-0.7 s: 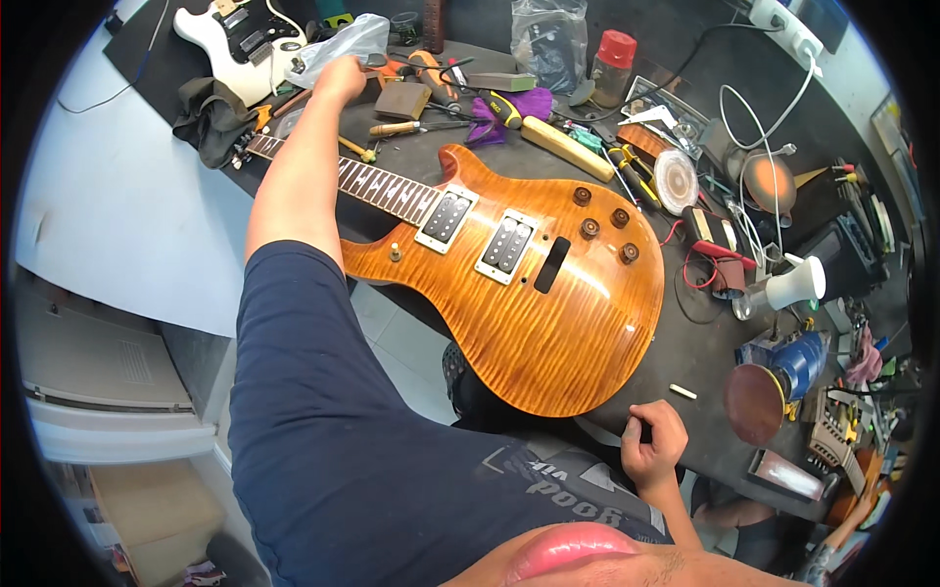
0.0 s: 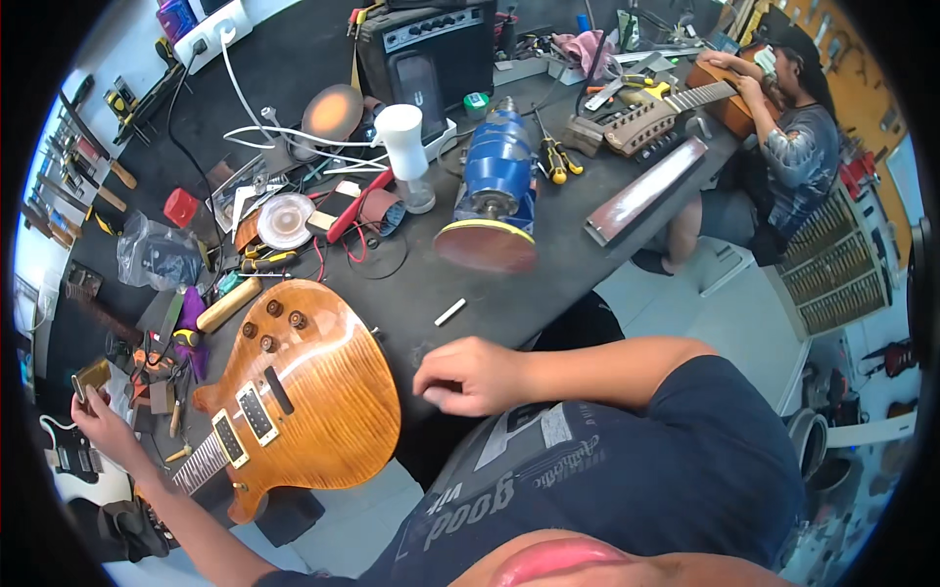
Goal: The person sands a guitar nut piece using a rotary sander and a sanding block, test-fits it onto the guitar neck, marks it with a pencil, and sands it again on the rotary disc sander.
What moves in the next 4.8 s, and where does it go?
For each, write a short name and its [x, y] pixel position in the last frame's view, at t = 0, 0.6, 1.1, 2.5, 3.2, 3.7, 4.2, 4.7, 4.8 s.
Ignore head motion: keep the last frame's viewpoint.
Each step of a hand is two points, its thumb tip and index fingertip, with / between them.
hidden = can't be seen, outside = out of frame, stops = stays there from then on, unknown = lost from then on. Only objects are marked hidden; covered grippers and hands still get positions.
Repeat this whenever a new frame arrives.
small white guitar nut: [449, 311] [449, 311] [449, 311] [463, 281] [463, 271] stops
brass-colored metal block: [91, 382] [750, 126] [711, 123] [717, 142] hidden hidden hidden hidden hidden
left hand: [89, 389]/[84, 388] [476, 427]/[486, 390] [462, 428]/[463, 392] [462, 288]/[469, 286] [458, 273]/[470, 281] [465, 274]/[477, 284] stops
right hand: [429, 396]/[421, 391] [752, 113]/[738, 101] [699, 127]/[707, 126] [524, 198]/[534, 179] [527, 188]/[531, 178] stops

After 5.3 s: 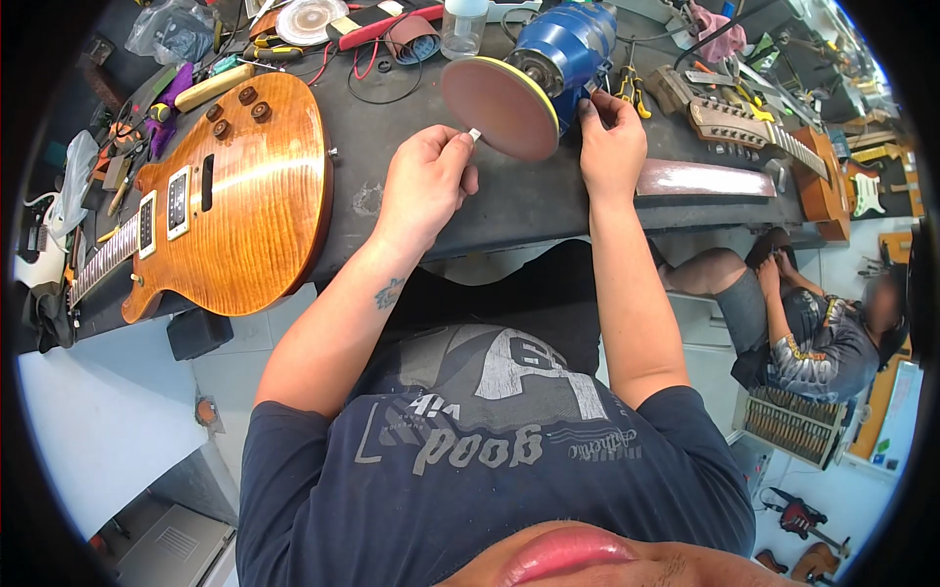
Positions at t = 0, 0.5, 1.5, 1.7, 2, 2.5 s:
small white guitar nut: [474, 135] [475, 135] [449, 150] [432, 192] [461, 232] [626, 360]
left hand: [469, 137]/[476, 155] [471, 138]/[477, 157] [442, 152]/[453, 167] [432, 191]/[440, 196] [456, 232]/[455, 228] [629, 364]/[616, 355]
right hand: [585, 100]/[593, 98] [584, 99]/[593, 99] [577, 106]/[593, 100] [565, 111]/[592, 101] [557, 137]/[582, 129] [651, 421]/[646, 417]

